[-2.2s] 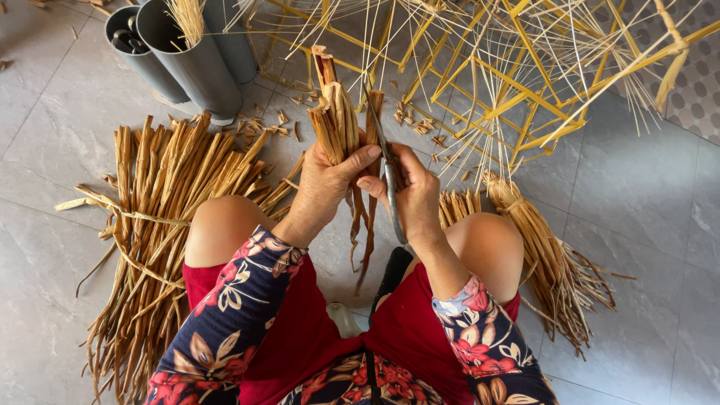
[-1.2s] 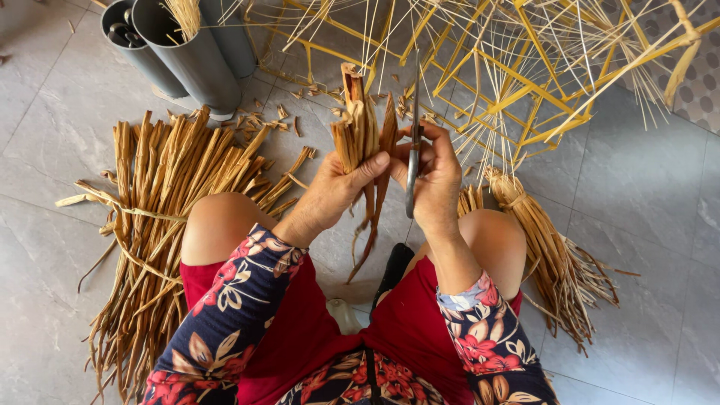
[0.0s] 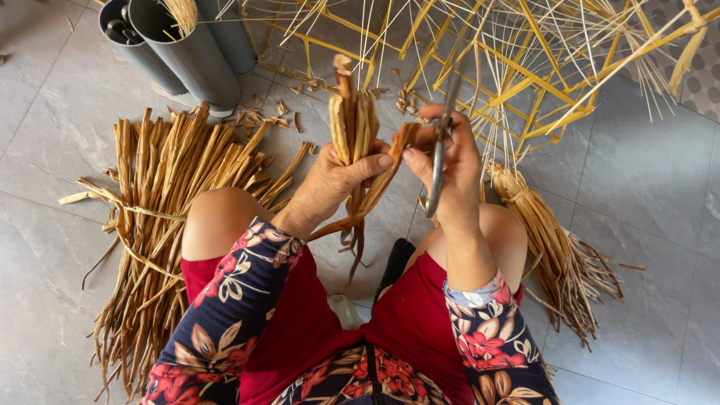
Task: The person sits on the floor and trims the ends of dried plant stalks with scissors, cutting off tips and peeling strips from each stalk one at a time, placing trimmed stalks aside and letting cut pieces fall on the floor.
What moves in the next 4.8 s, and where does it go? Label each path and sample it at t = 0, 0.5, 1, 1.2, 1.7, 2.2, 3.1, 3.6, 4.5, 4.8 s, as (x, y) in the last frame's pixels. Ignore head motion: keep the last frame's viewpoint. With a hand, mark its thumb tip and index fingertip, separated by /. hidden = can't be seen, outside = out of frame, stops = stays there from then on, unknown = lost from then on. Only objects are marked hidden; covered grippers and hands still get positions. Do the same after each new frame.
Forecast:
metal scissors: (446, 121) (387, 148) (384, 146) (406, 137) (420, 135) (426, 139) (388, 149) (386, 151) stops
handful of dried stalks: (357, 152) (330, 132) (328, 132) (336, 133) (358, 147) (378, 158) (326, 134) (328, 135) (321, 132) (320, 132)
left hand: (385, 160)/(390, 153) (356, 128)/(361, 124) (356, 129)/(362, 129) (363, 135)/(368, 131) (381, 146)/(398, 132) (393, 174)/(386, 144) (353, 129)/(357, 118) (355, 133)/(356, 116) (353, 132)/(350, 123) (354, 134)/(352, 126)
right hand: (405, 154)/(426, 117) (356, 183)/(384, 135) (358, 173)/(375, 148) (370, 162)/(389, 143) (391, 155)/(415, 125) (383, 159)/(412, 128) (362, 179)/(390, 137) (359, 175)/(386, 138) (354, 183)/(387, 140) (354, 184)/(386, 140)

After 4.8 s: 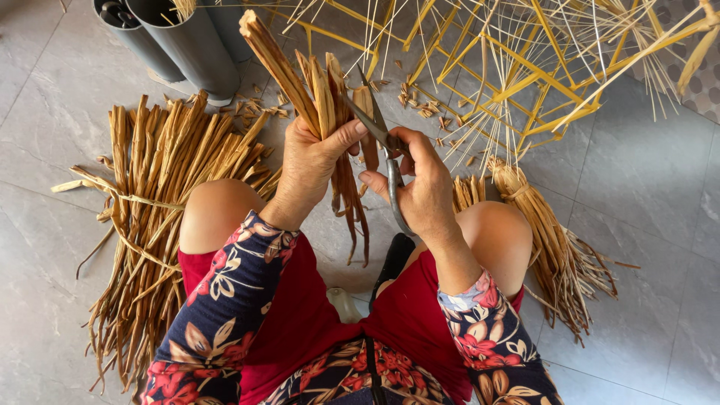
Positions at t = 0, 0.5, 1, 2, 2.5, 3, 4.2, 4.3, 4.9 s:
metal scissors: (389, 146) (388, 146) (406, 135) (475, 116) (484, 108) (493, 112) (403, 135) (388, 144) (383, 149)
handful of dried stalks: (326, 124) (325, 123) (333, 126) (387, 161) (391, 167) (343, 142) (346, 135) (342, 136) (338, 131)
left hand: (360, 126)/(358, 119) (359, 124)/(358, 116) (367, 128)/(367, 116) (413, 167)/(413, 148) (402, 159)/(408, 166) (374, 132)/(360, 131) (362, 122)/(365, 116) (359, 121)/(362, 115) (354, 116)/(355, 107)
right hand: (359, 178)/(392, 134) (357, 177)/(387, 143) (373, 161)/(394, 129) (428, 135)/(448, 113) (436, 128)/(460, 104) (445, 132)/(475, 104) (372, 172)/(406, 121) (361, 182)/(392, 131) (354, 173)/(377, 141)

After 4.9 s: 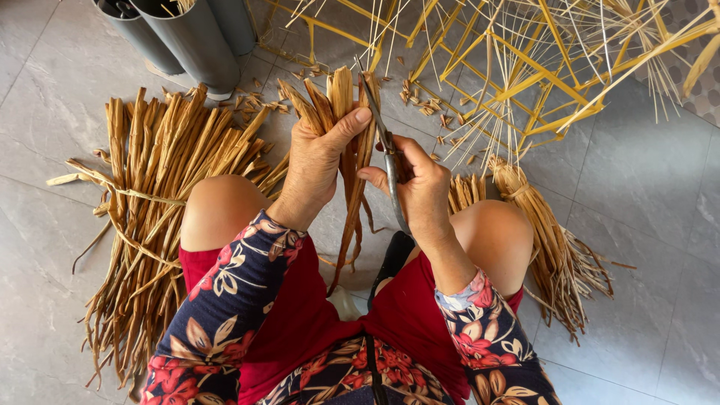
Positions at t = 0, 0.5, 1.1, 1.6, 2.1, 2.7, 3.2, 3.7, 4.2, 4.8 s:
metal scissors: (388, 149) (406, 135) (442, 136) (458, 121) (416, 145) (508, 122) (394, 165) (385, 162) (423, 130) (399, 131)
handful of dried stalks: (343, 129) (347, 133) (357, 149) (368, 134) (392, 118) (191, 69) (149, 72) (146, 79) (148, 84) (154, 104)
left hand: (360, 115)/(361, 105) (370, 123)/(372, 114) (388, 158)/(387, 136) (397, 137)/(389, 118) (398, 163)/(378, 82) (133, 34)/(166, 58) (58, 55)/(71, 37) (56, 66)/(66, 48) (51, 71)/(60, 55) (61, 64)/(83, 64)
right hand: (359, 172)/(382, 141) (373, 163)/(391, 137) (413, 158)/(432, 115) (400, 147)/(435, 105) (381, 137)/(398, 109) (474, 144)/(486, 113) (371, 190)/(380, 158) (365, 172)/(366, 156) (406, 146)/(399, 144) (386, 145)/(378, 147)

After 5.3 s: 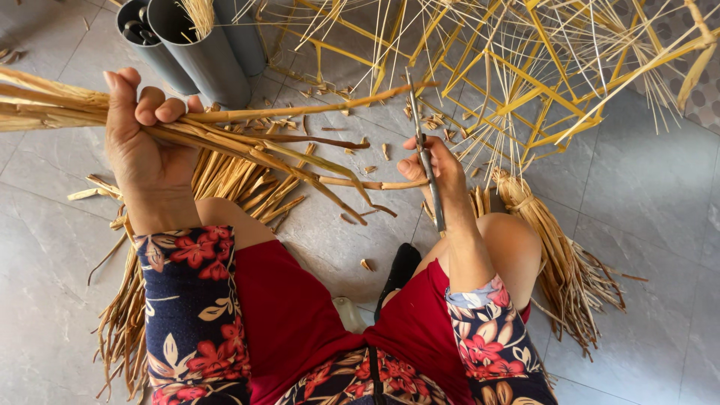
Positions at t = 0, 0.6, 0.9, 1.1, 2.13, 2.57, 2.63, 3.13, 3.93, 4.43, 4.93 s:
metal scissors: (422, 146) (444, 116) (481, 114) (482, 109) (514, 128) (554, 151) (631, 192) (549, 206) (500, 215) (554, 182) (456, 152)
handful of dried stalks: (169, 126) (265, 89) (416, 140) (410, 153) (376, 166) (444, 171) (486, 177) (717, 358) (482, 222) hidden hidden
left hand: (99, 80)/(127, 80) (303, 111)/(293, 89) (397, 187)/(385, 166) (394, 188)/(383, 163) (401, 194)/(403, 164) (406, 189)/(404, 168) (405, 187)/(404, 166) (356, 158)/(355, 139) (242, 275)/(231, 269) (166, 156)/(170, 154) (160, 204)/(160, 201)
right hand: (400, 165)/(409, 149) (406, 154)/(425, 115) (437, 140)/(450, 103) (432, 146)/(442, 113) (443, 191)/(476, 131) (490, 181)/(507, 165) (563, 186)/(586, 172) (658, 303)/(708, 289) (486, 218)/(508, 201) (538, 205)/(549, 181) (442, 184)/(446, 155)

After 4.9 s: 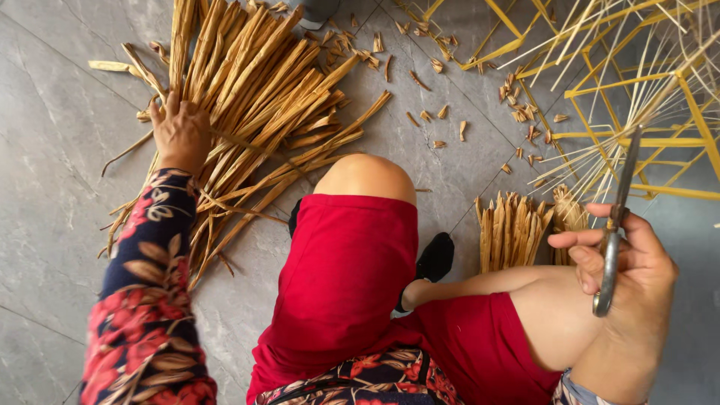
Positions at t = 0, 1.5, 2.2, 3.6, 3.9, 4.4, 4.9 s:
metal scissors: (615, 219) (599, 212) (692, 202) (690, 196) (612, 188) (578, 186) (563, 183)
handful of dried stalks: (189, 101) (32, 55) (603, 209) (546, 189) (528, 158) stops
left hand: (209, 119)/(209, 115) (119, 58)/(118, 42) (586, 263)/(615, 178) (568, 202)/(566, 183) (560, 159)/(558, 148) (565, 159)/(562, 143) (565, 154)/(560, 146)
right hand: (579, 245)/(596, 214) (560, 226)/(582, 206) (607, 224)/(634, 172) (622, 199)/(657, 168) (555, 216)/(629, 159) (526, 218)/(560, 170) (529, 205)/(540, 175)

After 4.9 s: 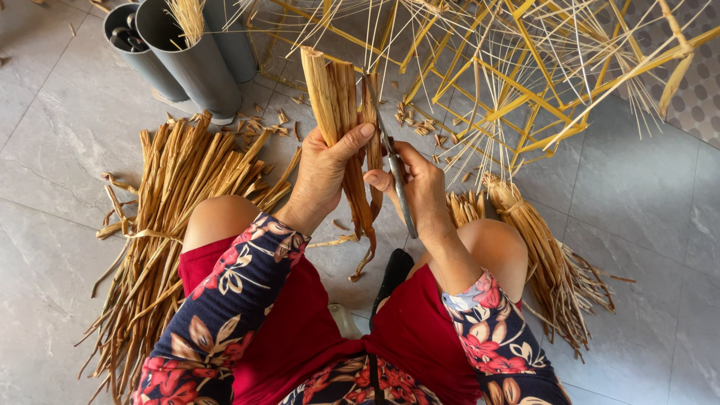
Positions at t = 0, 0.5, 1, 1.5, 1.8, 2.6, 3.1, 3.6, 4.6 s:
metal scissors: (390, 152) (421, 132) (417, 131) (445, 130) (461, 128) (457, 131) (449, 131) (452, 129) (420, 138)
handful of dried stalks: (345, 146) (354, 149) (369, 159) (381, 176) (368, 167) (372, 166) (364, 160) (369, 163) (340, 150)
left hand: (366, 128)/(366, 125) (375, 141)/(377, 134) (384, 146)/(394, 122) (405, 180)/(406, 143) (395, 159)/(399, 151) (396, 164)/(399, 157) (390, 156)/(397, 147) (395, 162)/(397, 157) (368, 142)/(369, 129)
right hand: (364, 176)/(381, 154) (383, 159)/(399, 137) (393, 154)/(407, 130) (406, 150)/(429, 123) (421, 153)/(434, 122) (412, 149)/(437, 121) (408, 155)/(427, 124) (409, 153)/(430, 121) (385, 161)/(407, 126)

